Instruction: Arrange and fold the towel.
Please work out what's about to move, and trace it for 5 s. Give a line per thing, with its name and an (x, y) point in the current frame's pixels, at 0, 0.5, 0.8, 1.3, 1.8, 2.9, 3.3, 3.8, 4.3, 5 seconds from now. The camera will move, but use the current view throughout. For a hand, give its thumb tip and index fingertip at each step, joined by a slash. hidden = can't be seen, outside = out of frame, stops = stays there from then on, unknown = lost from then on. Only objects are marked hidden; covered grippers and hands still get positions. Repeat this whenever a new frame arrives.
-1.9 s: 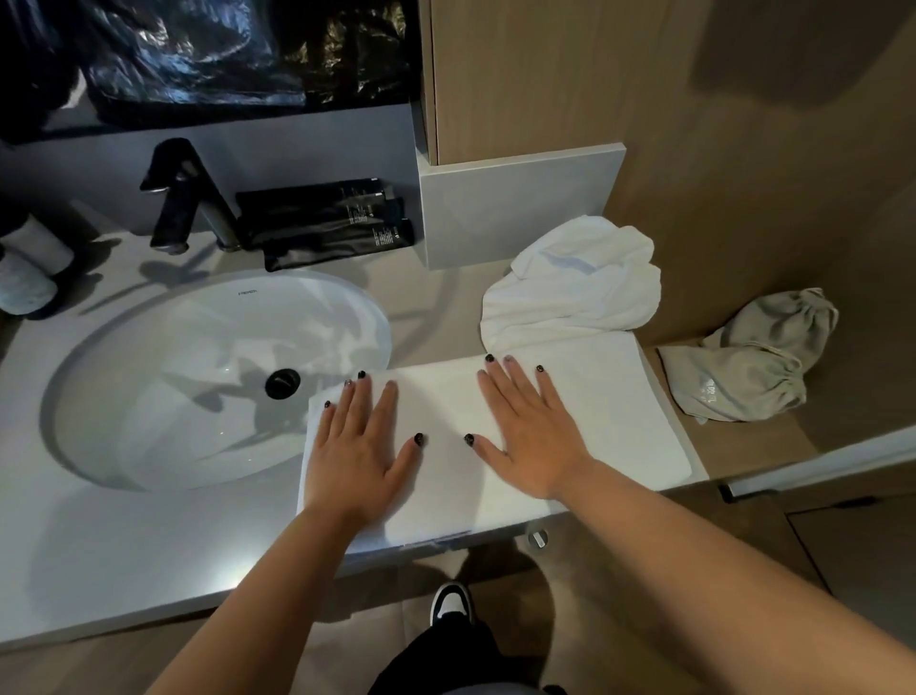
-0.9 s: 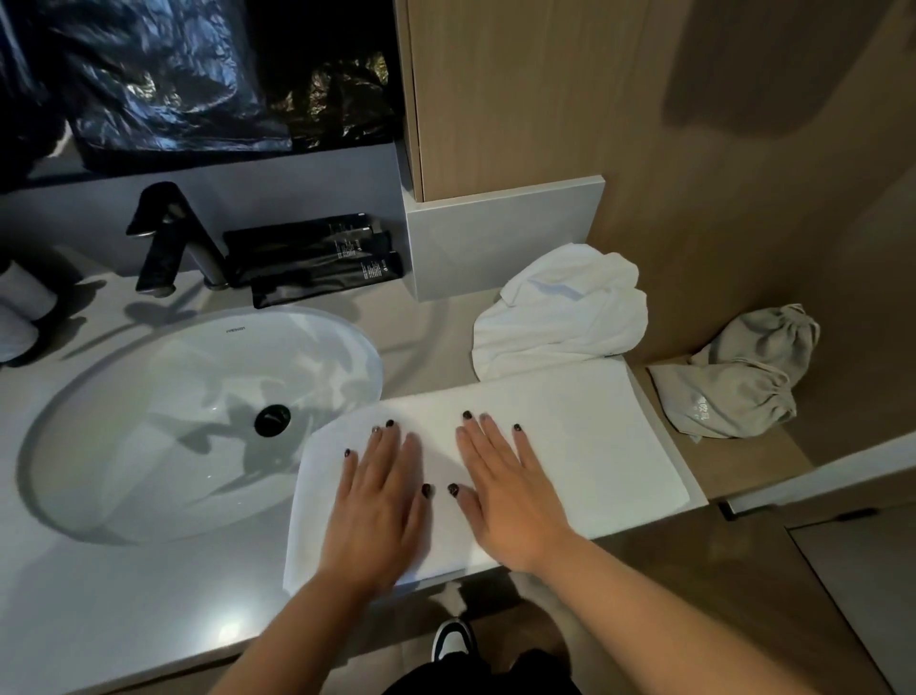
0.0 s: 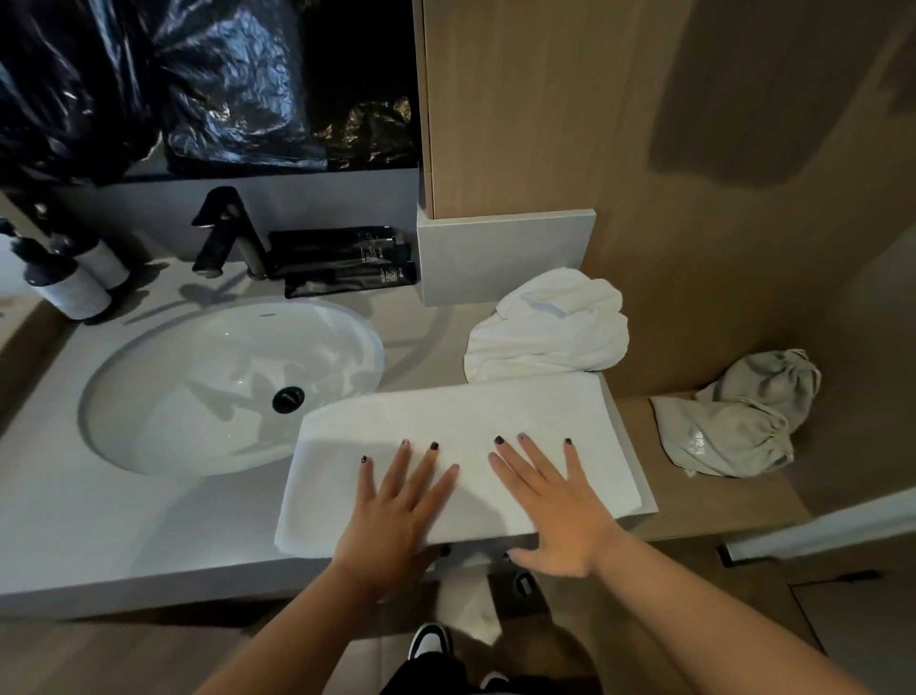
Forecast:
left hand: (450, 559)/(447, 472) (379, 557)/(424, 491) (325, 546)/(355, 494) (319, 492)/(315, 507) (316, 457)/(308, 467) (453, 444)/(450, 415) (449, 435)/(442, 399) (404, 457)/(393, 407) (382, 466)/(386, 411) (450, 445)/(449, 404)
right hand: (505, 545)/(493, 452) (554, 525)/(520, 467) (606, 503)/(572, 464) (611, 442)/(603, 432) (607, 423)/(621, 432) (582, 403)/(600, 385) (469, 453)/(469, 415) (539, 430)/(547, 378) (541, 430)/(548, 383) (477, 444)/(480, 405)

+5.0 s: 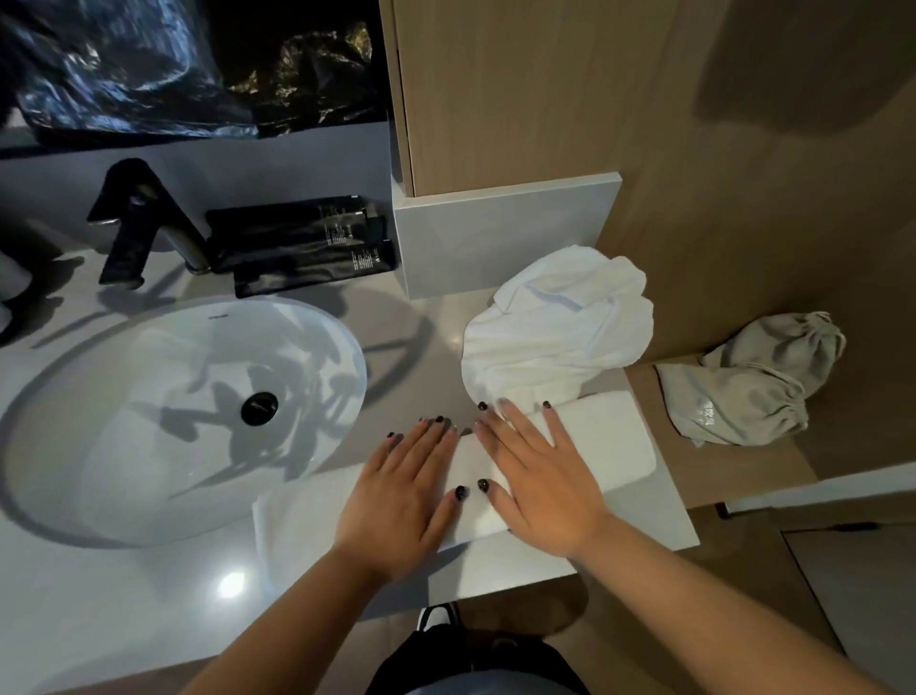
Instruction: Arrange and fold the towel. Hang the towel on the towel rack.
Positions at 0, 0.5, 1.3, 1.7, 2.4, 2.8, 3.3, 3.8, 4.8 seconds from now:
white hand towel: (465, 490) (486, 475) (548, 573) (627, 660) hidden hidden hidden hidden hidden
left hand: (455, 487)/(448, 430) (479, 484)/(453, 440) (564, 552)/(515, 518) (648, 673)/(602, 651) unknown
right hand: (485, 479)/(485, 425) (567, 448)/(596, 387) (611, 546)/(603, 538) (660, 587)/(639, 555) unknown

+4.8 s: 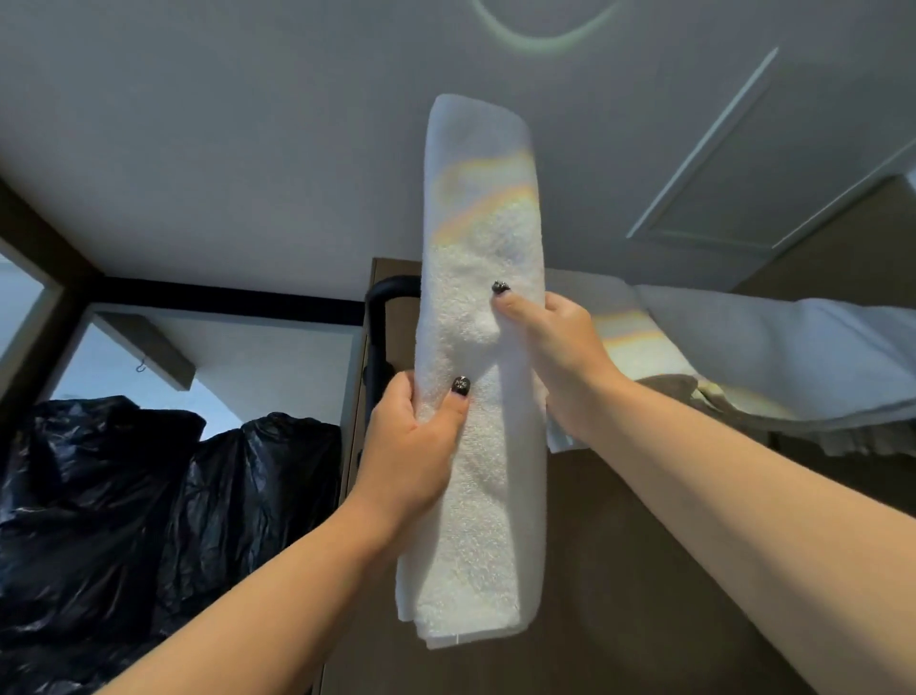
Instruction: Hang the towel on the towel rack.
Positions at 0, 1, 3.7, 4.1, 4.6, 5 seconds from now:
white hand towel: (484, 373) (490, 312) hidden (537, 366) (544, 355) (526, 352)
left hand: (468, 378)/(460, 380) (507, 346)/(471, 332) unknown
right hand: (496, 296)/(496, 311) (499, 235)/(519, 235) (620, 244)/(624, 275) (501, 279)/(509, 267) (541, 464)/(498, 365) (568, 321)/(531, 298)

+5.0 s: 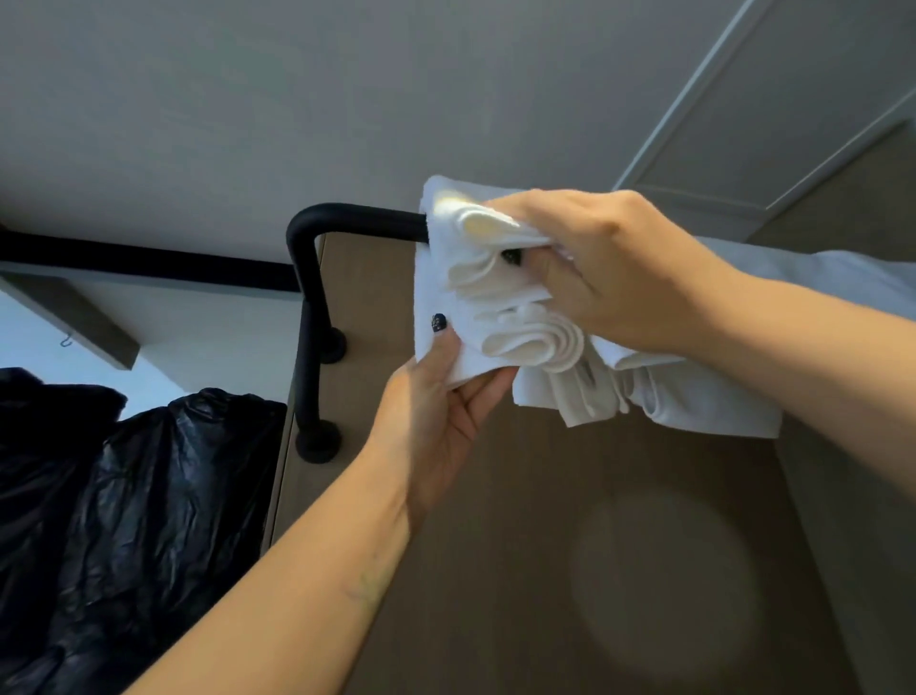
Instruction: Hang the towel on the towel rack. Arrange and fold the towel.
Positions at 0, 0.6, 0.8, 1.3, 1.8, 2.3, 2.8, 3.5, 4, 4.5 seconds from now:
white hand towel: (475, 287) (487, 292) (485, 302) (467, 315) (442, 284) (438, 261) (491, 216) (491, 216) hidden hidden
left hand: (455, 330)/(490, 326) (477, 339)/(467, 338) (476, 349)/(466, 348) (451, 351)/(440, 366) (433, 348)/(441, 367) (399, 344)/(377, 356) (472, 576)/(421, 489) unknown
right hand: (531, 242)/(486, 222) (488, 137)/(487, 164) (386, 178)/(427, 180) (402, 192)/(440, 212) (474, 265)/(470, 213) (502, 288)/(516, 276) (658, 537)/(591, 386) unknown

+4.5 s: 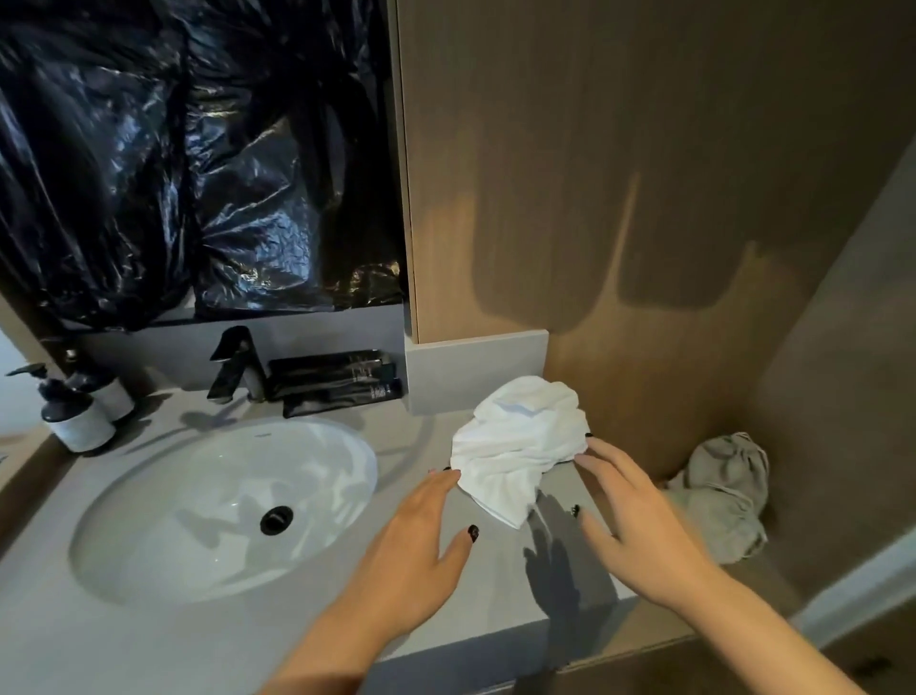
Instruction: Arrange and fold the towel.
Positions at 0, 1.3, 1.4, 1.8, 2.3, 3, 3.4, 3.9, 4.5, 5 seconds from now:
white hand towel: (518, 441) (518, 441) (518, 441) (519, 440) (499, 410) (479, 383) (473, 418) (562, 493) (743, 676) outside
left hand: (469, 519)/(457, 454) (490, 483)/(457, 462) (490, 486)/(463, 458) (486, 483)/(479, 451) (476, 398)/(500, 380) (394, 380)/(400, 374) (358, 340)/(360, 349) (424, 371)/(431, 391) (409, 495)/(420, 547) (230, 637)/(246, 587)
right hand: (574, 504)/(569, 444) (535, 493)/(529, 461) (534, 494)/(528, 461) (529, 492)/(529, 463) (492, 408)/(483, 337) (472, 290)/(481, 289) (501, 308)/(489, 287) (719, 446)/(765, 441) outside unknown

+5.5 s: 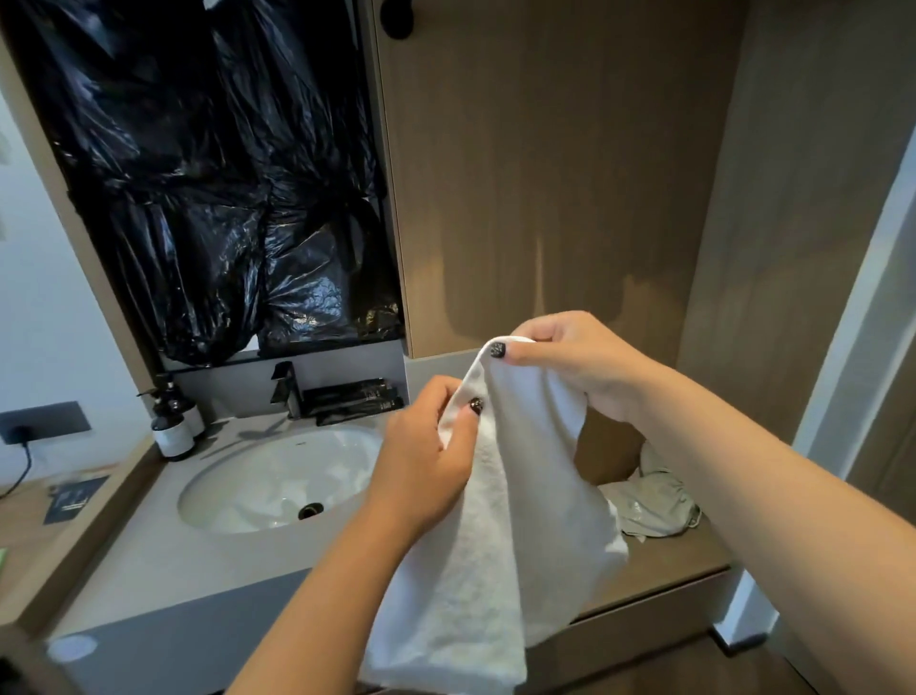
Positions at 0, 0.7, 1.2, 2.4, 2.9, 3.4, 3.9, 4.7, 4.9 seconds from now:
white hand towel: (494, 530) (506, 576) (564, 561) (511, 574) (572, 577) (556, 577) (562, 531) (562, 547) (571, 556)
left hand: (472, 400)/(480, 409) (493, 438)/(504, 431) (525, 426)/(529, 439) (379, 451)/(392, 464) (534, 459)/(536, 445) (497, 461)/(494, 493) (491, 473)/(482, 437) (485, 479)/(482, 507) (476, 480)/(480, 493)
right hand: (491, 352)/(502, 366) (504, 460)/(518, 424) (570, 462)/(584, 499) (605, 506)/(625, 524) (549, 452)/(579, 482) (571, 469)/(606, 493) (605, 459)/(604, 467) (611, 480)/(626, 494) (629, 472)/(639, 485)

